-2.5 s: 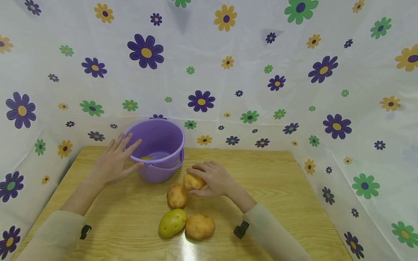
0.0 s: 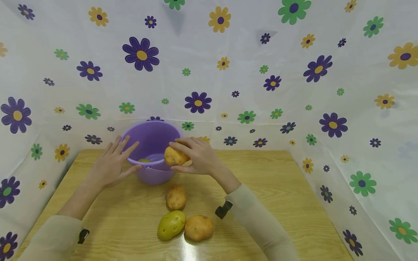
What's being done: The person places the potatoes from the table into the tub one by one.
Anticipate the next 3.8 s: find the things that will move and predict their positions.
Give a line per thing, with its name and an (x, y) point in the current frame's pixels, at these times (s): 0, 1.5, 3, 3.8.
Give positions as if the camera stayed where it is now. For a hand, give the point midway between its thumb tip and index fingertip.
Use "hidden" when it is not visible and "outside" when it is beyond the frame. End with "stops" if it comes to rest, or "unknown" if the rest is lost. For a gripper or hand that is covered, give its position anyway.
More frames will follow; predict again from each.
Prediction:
brown potato: (176, 155) (159, 146) (153, 153) (153, 153)
right hand: (173, 156) (158, 146) (156, 145) (162, 149)

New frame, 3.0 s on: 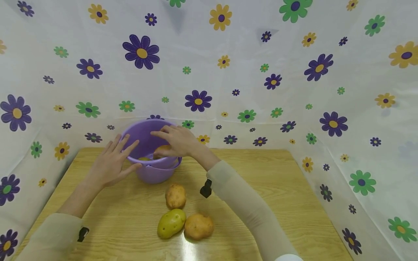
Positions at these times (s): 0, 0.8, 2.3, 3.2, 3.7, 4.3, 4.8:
right hand: (157, 143) (162, 148) (178, 169) (187, 195) (191, 206) (190, 219) (190, 226)

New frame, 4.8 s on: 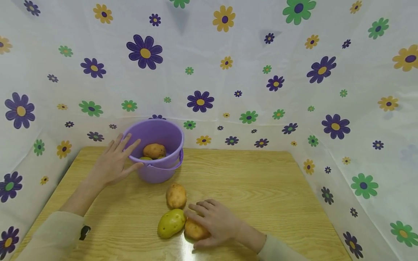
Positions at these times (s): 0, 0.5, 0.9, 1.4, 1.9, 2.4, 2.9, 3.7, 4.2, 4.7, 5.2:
large brown potato: (199, 228) (198, 228) (199, 226) (201, 220) (203, 209) (202, 200) (199, 191) (192, 179) (187, 170) (182, 161) (177, 152)
right hand: (191, 226) (192, 226) (194, 225) (197, 218) (199, 208) (198, 199) (194, 191) (187, 178) (182, 169) (179, 160) (174, 152)

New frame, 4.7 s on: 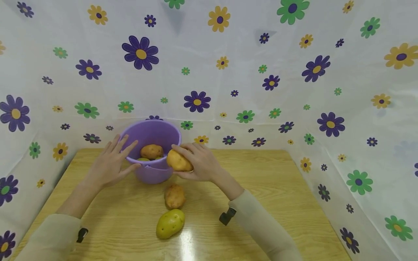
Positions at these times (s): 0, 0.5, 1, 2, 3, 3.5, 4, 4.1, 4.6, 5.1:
large brown potato: (180, 161) (175, 152) (170, 147) (160, 141) (156, 144) (158, 152) stops
right hand: (176, 160) (171, 152) (167, 146) (158, 140) (154, 143) (153, 142) (155, 142) (155, 143) (157, 145) (159, 152)

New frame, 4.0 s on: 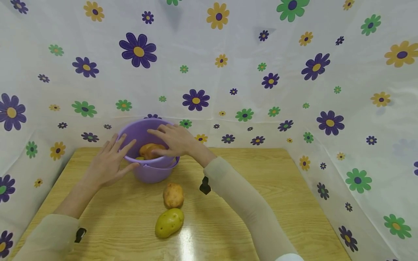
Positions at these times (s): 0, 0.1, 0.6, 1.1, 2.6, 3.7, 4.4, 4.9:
right hand: (153, 141) (154, 142) (156, 144) (158, 151) (170, 185) (170, 210) (166, 222) (167, 226)

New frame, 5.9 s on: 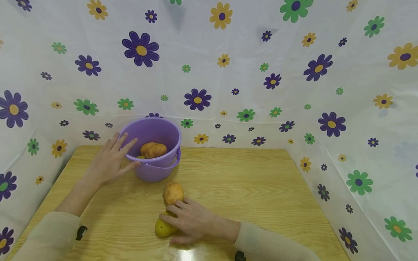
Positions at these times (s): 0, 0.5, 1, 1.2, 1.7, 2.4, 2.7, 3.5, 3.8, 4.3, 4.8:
yellow-green potato: (168, 223) (169, 227) (169, 227) (170, 228) (170, 228) (170, 216) (170, 207) (173, 186) (172, 179) (167, 168) (162, 156)
right hand: (167, 227) (169, 228) (170, 227) (171, 228) (171, 227) (171, 216) (172, 208) (173, 185) (172, 178) (167, 167) (163, 156)

